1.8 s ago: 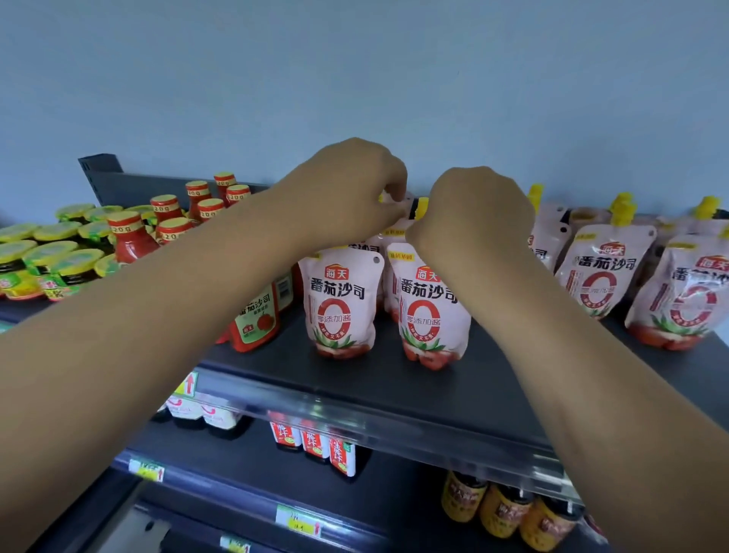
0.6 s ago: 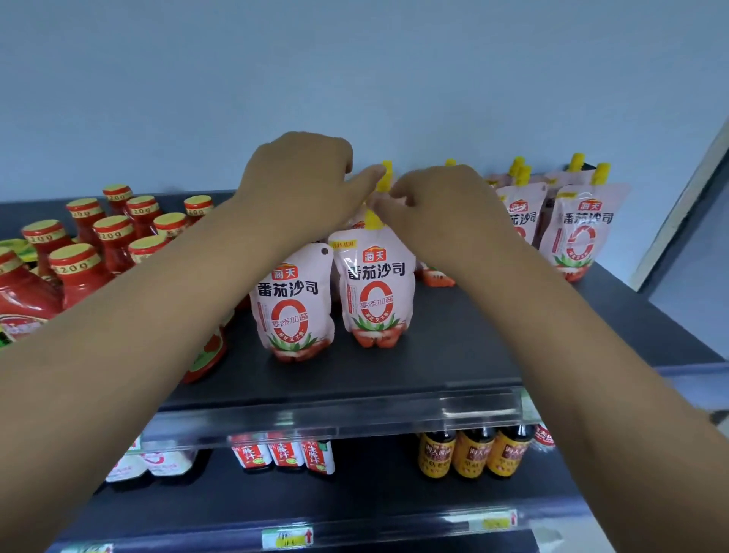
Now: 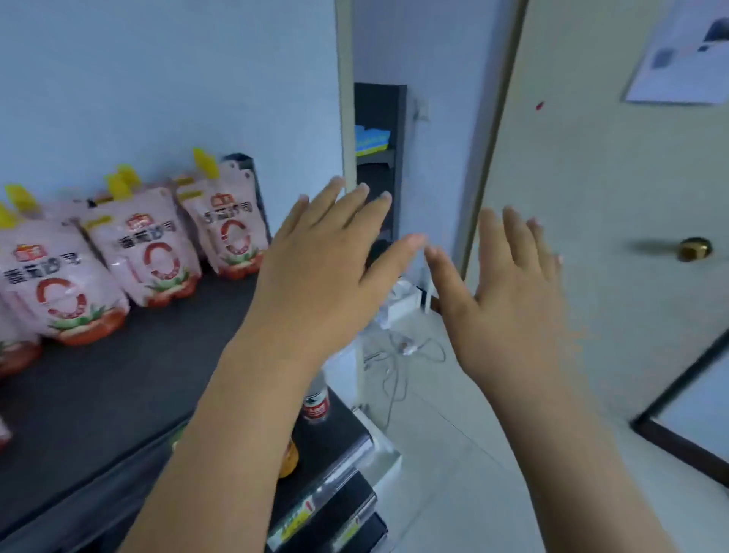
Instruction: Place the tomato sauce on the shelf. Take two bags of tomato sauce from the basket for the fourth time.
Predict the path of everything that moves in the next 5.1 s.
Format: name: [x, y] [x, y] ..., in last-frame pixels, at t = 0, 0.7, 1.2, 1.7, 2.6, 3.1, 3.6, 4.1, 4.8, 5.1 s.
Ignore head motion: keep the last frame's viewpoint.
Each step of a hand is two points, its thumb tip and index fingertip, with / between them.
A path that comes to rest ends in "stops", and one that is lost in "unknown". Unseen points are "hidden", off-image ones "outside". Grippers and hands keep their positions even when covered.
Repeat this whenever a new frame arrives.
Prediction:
left hand: [415, 230]/[386, 191] outside outside unknown
right hand: [439, 246]/[490, 206] outside outside unknown

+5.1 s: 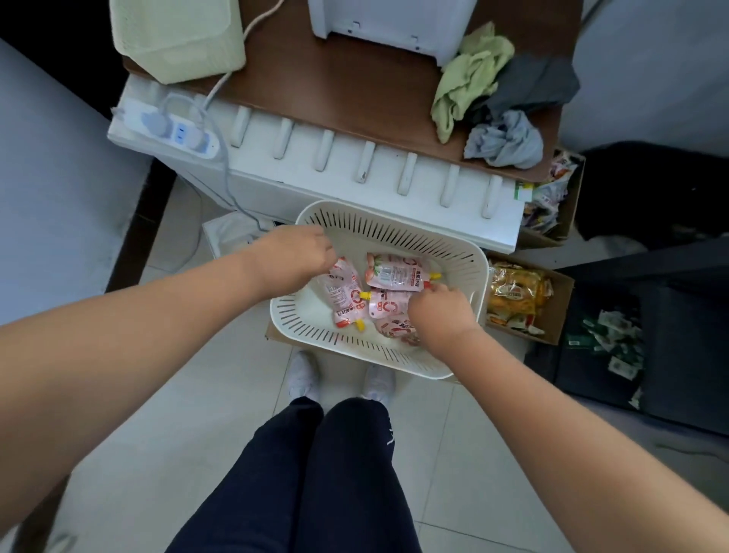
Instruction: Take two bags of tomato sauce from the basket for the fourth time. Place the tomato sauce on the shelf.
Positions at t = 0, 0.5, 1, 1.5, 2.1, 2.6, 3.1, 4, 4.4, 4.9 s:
pink tomato sauce pouch: [331, 277] [376, 177] hidden hidden hidden hidden hidden hidden hidden hidden
pink tomato sauce pouch: [396, 326] [492, 195] hidden hidden hidden hidden hidden hidden hidden hidden
left hand: [301, 258]/[308, 261] [351, 125]/[360, 128] unknown
right hand: [436, 321]/[428, 311] [540, 126]/[551, 159] unknown

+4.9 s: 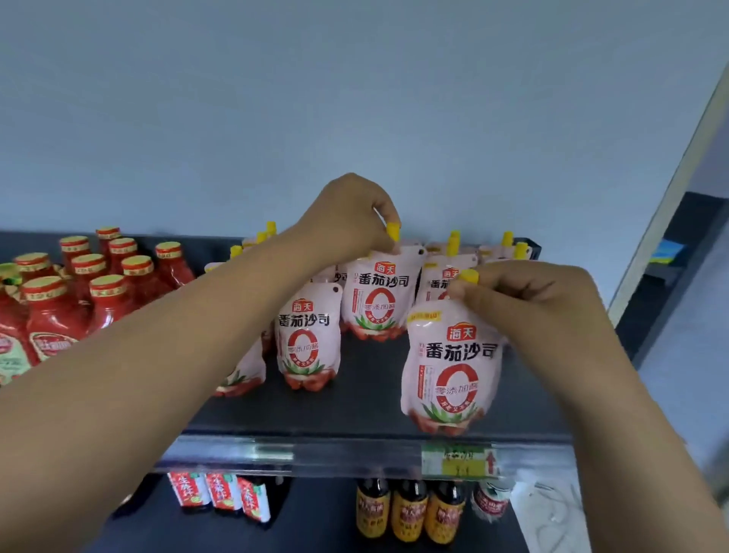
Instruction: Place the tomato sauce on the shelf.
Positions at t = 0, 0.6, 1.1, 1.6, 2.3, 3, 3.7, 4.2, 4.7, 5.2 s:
pink tomato sauce pouch: [379, 293] [364, 293] [358, 285] [369, 286] [369, 286] hidden hidden hidden hidden hidden
pink tomato sauce pouch: [453, 367] [410, 324] [389, 324] [392, 317] [406, 317] hidden hidden hidden hidden hidden
left hand: [402, 252]/[394, 233] [387, 268]/[394, 253] [376, 265]/[388, 254] [396, 244]/[384, 233] [582, 286]/[565, 269] outside unknown
right hand: [460, 286]/[461, 298] [406, 265]/[416, 278] [383, 273]/[392, 290] [390, 266]/[394, 269] [615, 311]/[633, 283] unknown

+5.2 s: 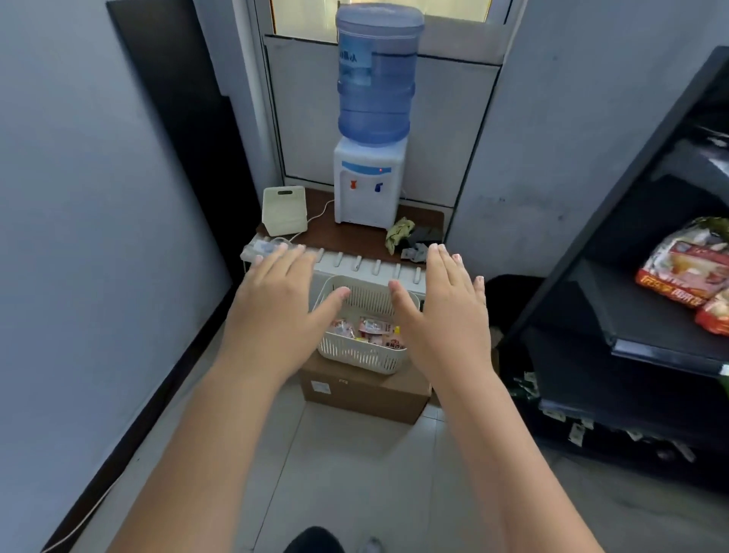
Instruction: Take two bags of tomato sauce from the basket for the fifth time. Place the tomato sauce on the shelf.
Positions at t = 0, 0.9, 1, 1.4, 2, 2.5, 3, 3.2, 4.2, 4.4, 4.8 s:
pink tomato sauce pouch: [377, 340] [377, 340] [377, 340] [377, 340] [378, 346] [381, 318] [382, 232] [388, 165] [702, 216] outside hidden
pink tomato sauce pouch: [395, 342] [395, 342] [395, 342] [395, 342] [387, 338] [393, 314] [404, 229] [417, 185] outside outside hidden
left hand: [343, 290]/[311, 255] [360, 253]/[357, 250] [361, 277]/[357, 278] [359, 326]/[360, 326] [360, 347]/[360, 346] [360, 315]/[360, 320] [373, 227]/[364, 230] [387, 155]/[381, 159] outside outside unknown
right hand: [397, 279]/[435, 241] [378, 266]/[390, 259] [382, 283]/[390, 275] [395, 329]/[397, 318] [399, 342]/[397, 337] [407, 316]/[404, 315] [414, 232]/[415, 229] [433, 184]/[433, 177] outside outside unknown

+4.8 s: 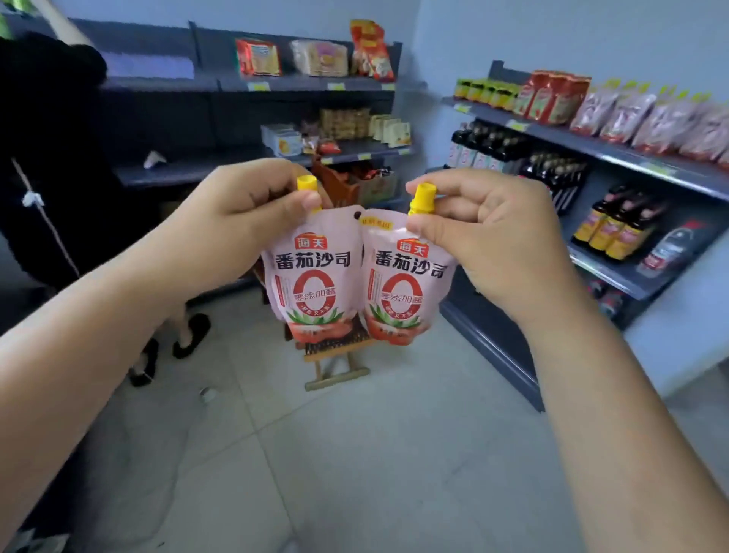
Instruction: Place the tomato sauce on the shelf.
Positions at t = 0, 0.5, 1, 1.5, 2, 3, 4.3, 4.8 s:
pink tomato sauce pouch: [313, 275] [478, 182] [571, 158] [632, 137] [700, 110] [700, 122] outside outside
pink tomato sauce pouch: [403, 278] [532, 200] [614, 177] [669, 149] outside [718, 119] [699, 137] [703, 139]
left hand: [317, 189]/[311, 211] [504, 130]/[498, 147] [600, 116]/[592, 128] [664, 103]/[656, 109] outside outside outside/[721, 82] outside
right hand: [409, 222]/[411, 182] [545, 166]/[550, 142] [634, 148]/[641, 134] [689, 122]/[696, 108] outside outside [725, 105]/[727, 105] outside

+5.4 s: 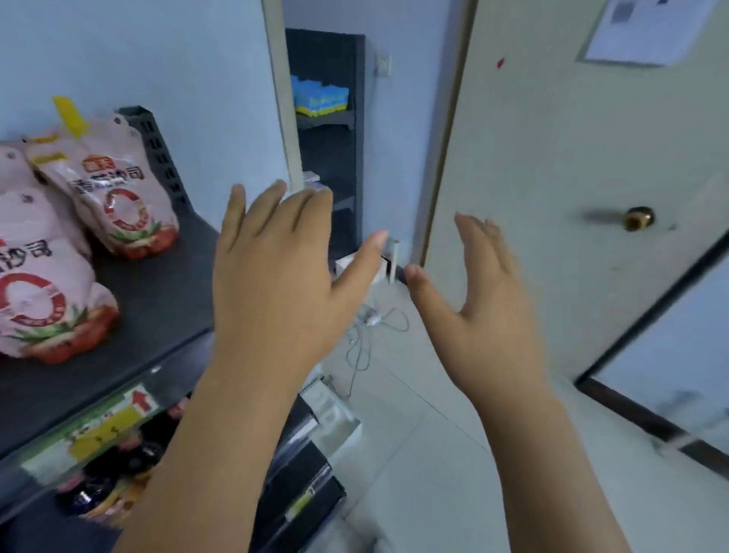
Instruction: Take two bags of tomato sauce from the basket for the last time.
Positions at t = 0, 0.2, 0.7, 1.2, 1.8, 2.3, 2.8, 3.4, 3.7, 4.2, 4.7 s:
left hand: [373, 231]/[321, 204] [536, 297]/[477, 261] outside unknown
right hand: [417, 265]/[460, 215] [585, 321]/[643, 272] outside unknown

